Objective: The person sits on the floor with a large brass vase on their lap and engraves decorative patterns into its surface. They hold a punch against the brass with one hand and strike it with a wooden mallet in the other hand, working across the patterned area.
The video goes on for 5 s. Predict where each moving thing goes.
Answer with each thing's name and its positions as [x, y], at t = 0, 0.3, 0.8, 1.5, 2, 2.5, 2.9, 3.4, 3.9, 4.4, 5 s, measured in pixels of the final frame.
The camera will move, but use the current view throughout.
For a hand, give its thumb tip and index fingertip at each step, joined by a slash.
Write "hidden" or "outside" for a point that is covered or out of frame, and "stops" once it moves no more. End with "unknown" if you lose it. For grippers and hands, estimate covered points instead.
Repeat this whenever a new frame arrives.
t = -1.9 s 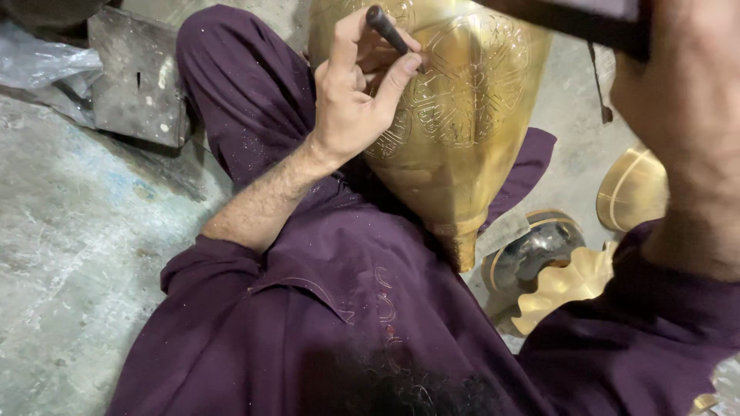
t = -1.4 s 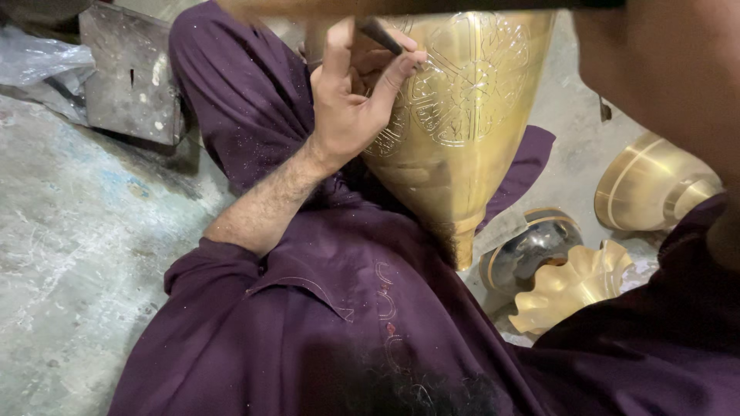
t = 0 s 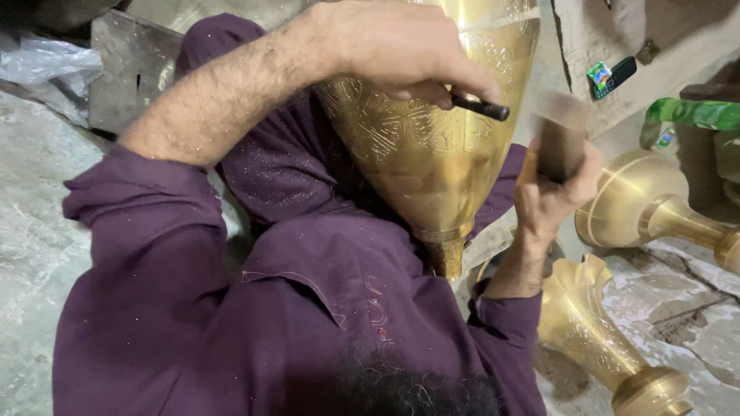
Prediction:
dark metal punch: [476, 106] [483, 71] [447, 57] [427, 66] [413, 55] [389, 80] [418, 76] [471, 130] [477, 148] [471, 149] [444, 75]
flat wooden mallet: [562, 139] [581, 132] [680, 76] [595, 52] [547, 50] [519, 57] [592, 68] [580, 190] [524, 170] [565, 196] [569, 84]
left hand: [446, 109]/[498, 105] [449, 91]/[498, 64] [434, 86]/[447, 36] [419, 95]/[420, 46] [421, 87]/[414, 43] [408, 104]/[393, 68] [409, 108]/[418, 65] [433, 124]/[481, 125] [434, 143]/[477, 153] [434, 142]/[483, 148] [422, 97]/[447, 53]
right hand: [544, 139]/[565, 142] [536, 145]/[562, 147] [631, 107]/[640, 101] [628, 85]/[630, 93] [629, 75]/[633, 54] [607, 100]/[613, 77] [599, 113]/[608, 91] [564, 171]/[584, 160] [520, 201]/[541, 186] [545, 188]/[581, 194] [614, 124]/[631, 103]

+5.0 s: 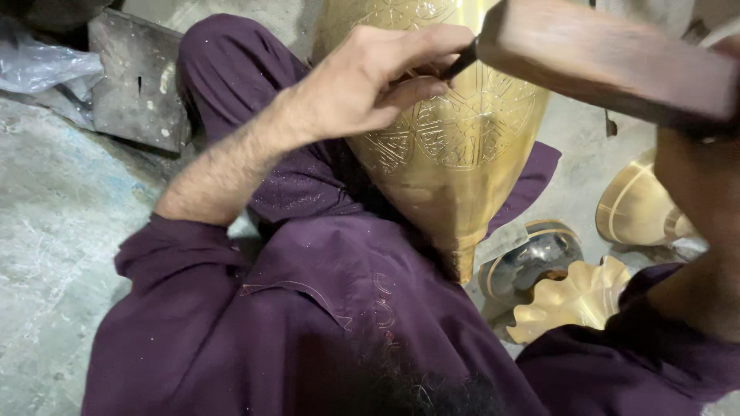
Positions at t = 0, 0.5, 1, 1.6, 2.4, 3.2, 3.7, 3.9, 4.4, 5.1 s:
dark metal punch: [460, 62] [368, 14] [492, 109] [491, 116] [460, 66] [399, 72] [212, 14] [222, 25] [404, 22] [469, 150]
flat wooden mallet: [607, 64] [586, 31] [552, 144] [612, 184] [646, 58] [466, 39] [581, 133] [530, 162] [556, 131] [515, 172]
large engraved brass vase: [445, 121] [445, 121] [445, 121] [445, 121] [445, 121] [445, 121] [445, 121] [445, 121] [449, 133] [447, 140]
left hand: [437, 87]/[464, 38] [399, 48]/[385, 2] [452, 120]/[499, 103] [456, 122]/[510, 115] [442, 91]/[463, 50] [419, 87]/[415, 68] [250, 2]/outside [263, 5]/outside [418, 44]/[422, 10] [433, 141]/[478, 147]
right hand: [657, 109]/[680, 86] [655, 84]/[672, 55] [537, 177]/[566, 182] [574, 174]/[611, 174] [665, 117]/[691, 102] [657, 57]/[634, 49] [526, 145]/[548, 141] [490, 158]/[510, 149] [503, 149]/[525, 138] [500, 208]/[520, 199]

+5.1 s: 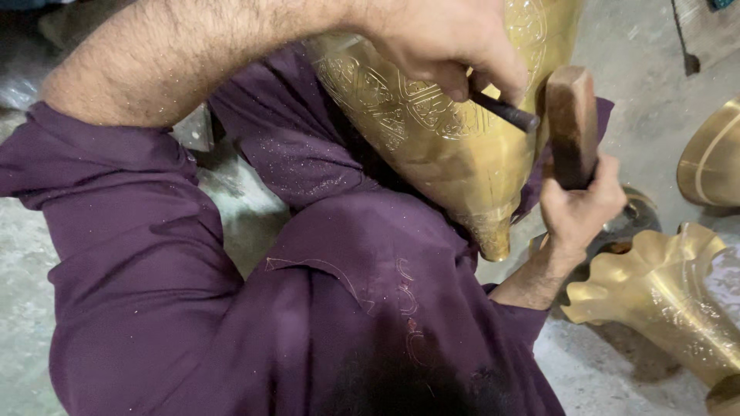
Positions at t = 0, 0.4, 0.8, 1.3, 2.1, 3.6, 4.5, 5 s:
dark metal punch: [501, 110] [500, 114] [492, 117] [485, 108] [477, 70] [481, 77] outside outside
flat wooden mallet: [572, 127] [623, 185] [563, 159] [563, 146] [566, 95] [563, 106] [640, 164] [699, 34]
large engraved brass vase: [451, 104] [462, 99] [462, 99] [462, 99] [462, 99] [462, 99] [456, 68] [453, 54]
left hand: [458, 106]/[510, 105] [457, 110]/[505, 114] [448, 111]/[496, 113] [445, 106]/[489, 106] [445, 76]/[499, 54] [438, 84]/[494, 67] outside outside
right hand: [557, 171]/[581, 158] [578, 148]/[615, 151] [563, 142]/[593, 140] [559, 134]/[581, 138] [567, 125]/[598, 117] [572, 126]/[602, 112] [569, 126]/[590, 127] [602, 77]/[640, 53]

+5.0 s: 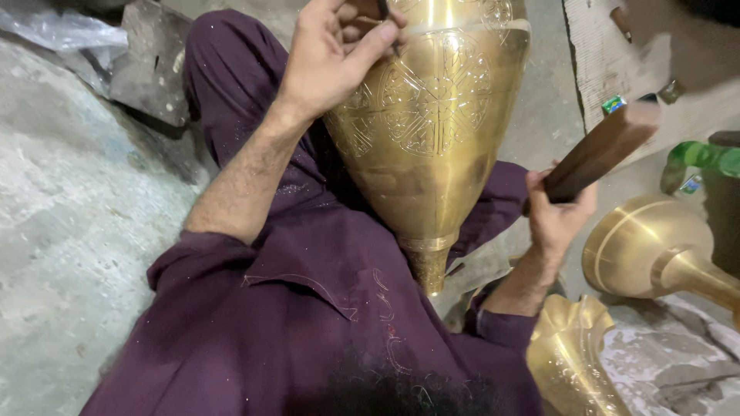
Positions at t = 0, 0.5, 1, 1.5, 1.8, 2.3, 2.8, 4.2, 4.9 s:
dark metal punch: [385, 14] [390, 9] outside [498, 42] [498, 38] [484, 22] [489, 26] outside outside
flat wooden mallet: [595, 154] [544, 35] [602, 28] [676, 72] [673, 66] [684, 40] [590, 34] outside outside
left hand: [394, 23]/[395, 1] [404, 26]/outside [458, 30]/outside [464, 68]/[510, 35] [462, 69]/[509, 37] [454, 55]/[498, 13] [456, 55]/[500, 18] [439, 33]/outside [426, 31]/outside
right hand: [531, 169]/[558, 158] [575, 73]/[610, 46] [568, 93]/[611, 64] [586, 118]/[616, 107] [582, 106]/[619, 94] [607, 82]/[643, 65] [572, 82]/[614, 49] [606, 7]/outside outside

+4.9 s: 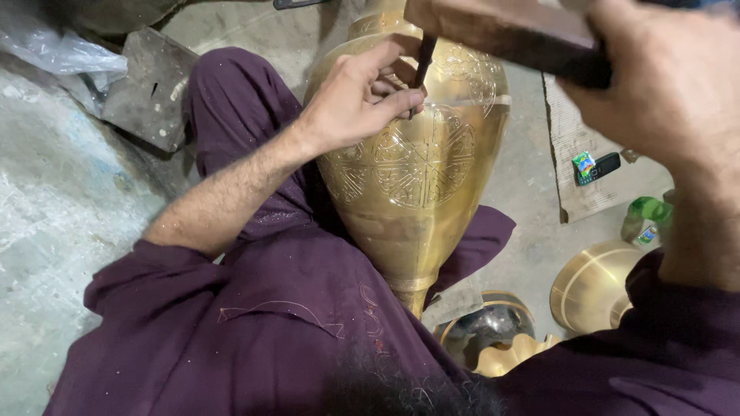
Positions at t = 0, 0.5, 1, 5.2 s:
dark metal punch: [423, 64] [389, 72] [380, 100] hidden
flat wooden mallet: [515, 37] [469, 14] hidden [388, 91]
left hand: [417, 93]/[423, 52] [402, 97]/[395, 58] [405, 113]/[390, 89] [403, 120]/[393, 98]
right hand: [564, 68]/[593, 27] [549, 38]/[576, 12] unknown

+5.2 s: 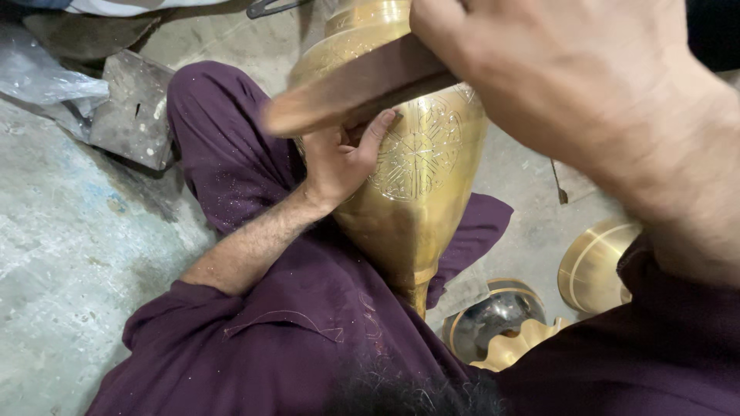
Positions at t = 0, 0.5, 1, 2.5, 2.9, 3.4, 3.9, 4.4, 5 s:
dark metal punch: hidden [372, 98] [381, 81] [440, 83] [444, 91] [437, 99] [422, 94] [364, 80] hidden
flat wooden mallet: [364, 87] [341, 51] hidden [535, 79] [550, 82] [499, 71] [548, 75] [495, 85] [342, 88]
left hand: [387, 116]/[375, 95] [389, 110]/[379, 94] [395, 106]/[384, 87] [424, 117]/[436, 86] [429, 122]/[451, 86] [424, 124]/[442, 90] [414, 124]/[420, 93] [382, 104]/[370, 78] [382, 135]/[369, 126]

